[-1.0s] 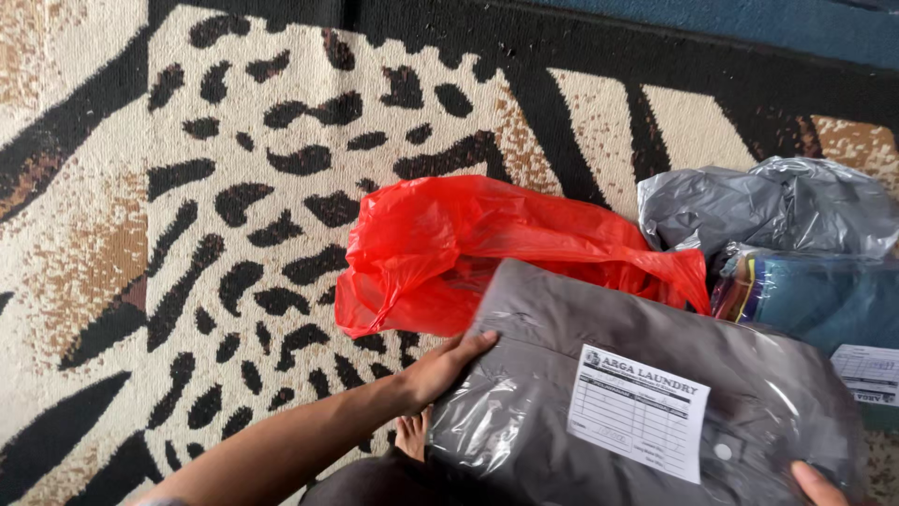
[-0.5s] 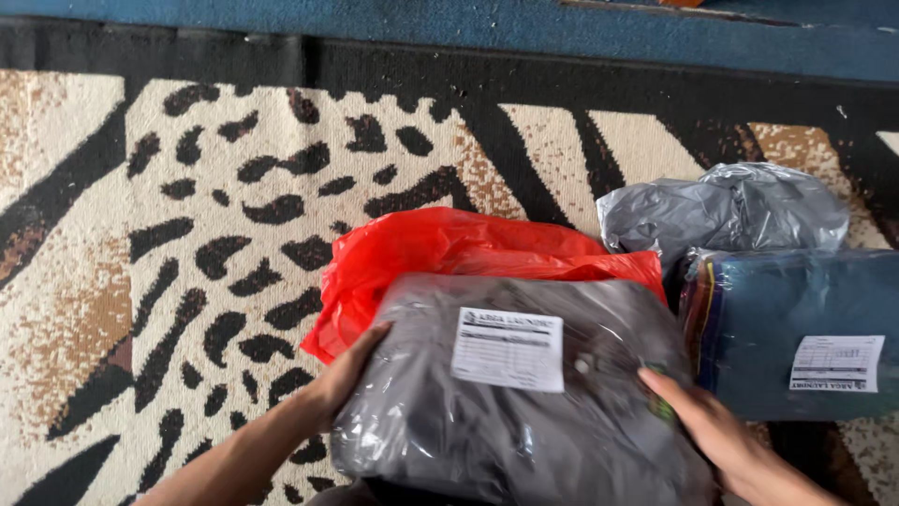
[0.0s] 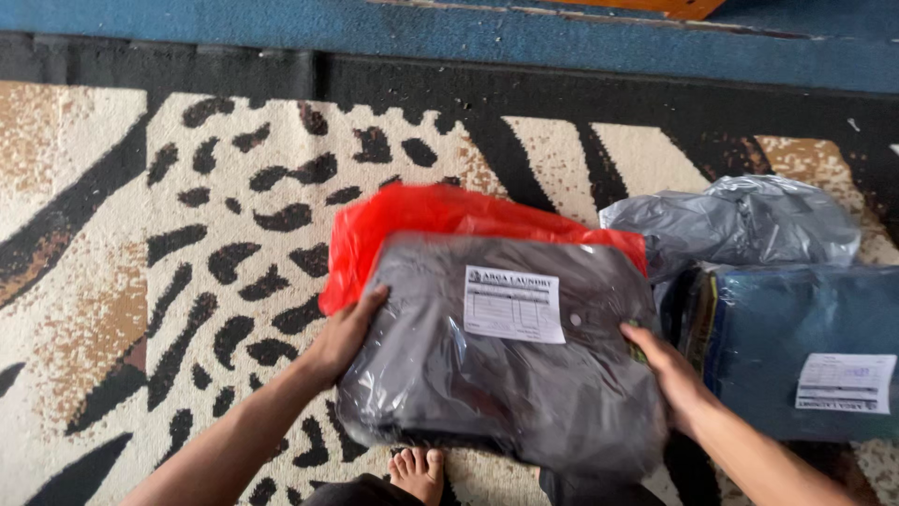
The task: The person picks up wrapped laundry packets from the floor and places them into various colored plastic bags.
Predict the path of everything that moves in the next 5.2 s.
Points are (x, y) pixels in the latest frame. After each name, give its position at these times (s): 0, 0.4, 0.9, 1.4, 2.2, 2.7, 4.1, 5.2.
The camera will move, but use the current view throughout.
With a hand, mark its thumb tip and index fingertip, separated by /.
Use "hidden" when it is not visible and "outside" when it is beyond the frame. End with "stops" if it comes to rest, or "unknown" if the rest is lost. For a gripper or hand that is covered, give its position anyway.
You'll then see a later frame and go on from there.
wrapped gray laundry packet: (499, 344) (474, 296) (478, 296) (492, 346) (492, 346) (511, 388) (454, 274) (475, 281)
red plastic bag: (449, 221) (449, 221) (480, 178) (489, 237) (487, 277) (540, 328) (458, 241) (470, 253)
left hand: (379, 289)/(390, 333) (363, 243)/(343, 230) (371, 242)/(308, 213) (315, 248)/(316, 232) (372, 394)/(356, 395) (316, 341)/(304, 322) (389, 256)/(385, 224) (421, 343)/(412, 233)
right hand: (628, 326)/(601, 339) (591, 291)/(575, 289) (620, 259)/(649, 236) (650, 337)/(643, 326) (600, 420)/(594, 420) outside/(878, 457) (568, 313)/(542, 225) (544, 334)/(547, 234)

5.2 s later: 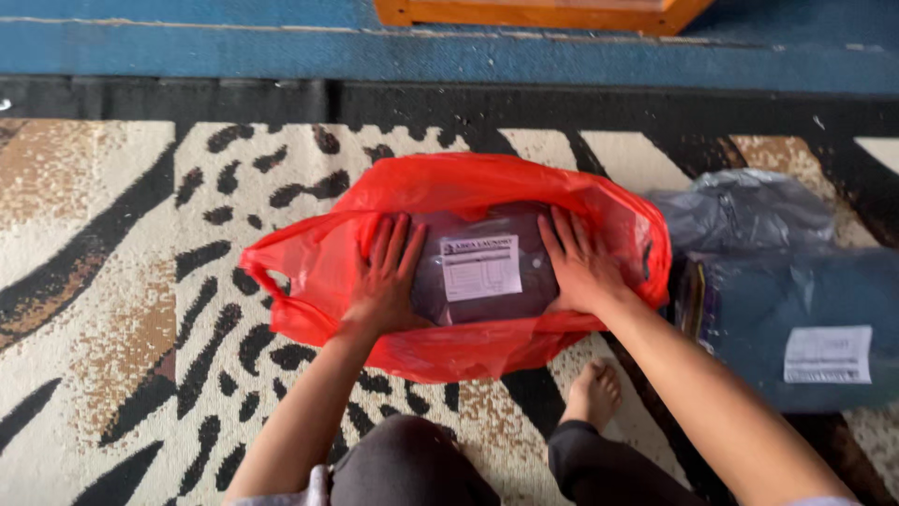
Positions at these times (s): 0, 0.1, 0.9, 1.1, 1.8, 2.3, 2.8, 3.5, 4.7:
wrapped gray laundry packet: (480, 267) (479, 264) (505, 241) (502, 242) (546, 241) stops
wrapped blue laundry packet: (801, 327) (801, 327) (801, 327) (801, 327) (814, 297) (797, 304) (807, 298) (821, 338) (696, 335)
left hand: (432, 327)/(420, 222) (428, 327)/(418, 223) (508, 271)/(533, 215) (491, 282)/(510, 201) (813, 377)/(833, 340) (794, 348)/(822, 314) (763, 262)/(709, 239) (793, 358)/(793, 337) (652, 251)/(660, 227)
right hand: (548, 315)/(547, 219) (553, 306)/(553, 216) (736, 319)/(780, 298) (734, 328)/(780, 307) (747, 342)/(814, 345) (774, 353)/(806, 345) (760, 354)/(770, 384) (824, 362)/(849, 355) (747, 391)/(737, 387)

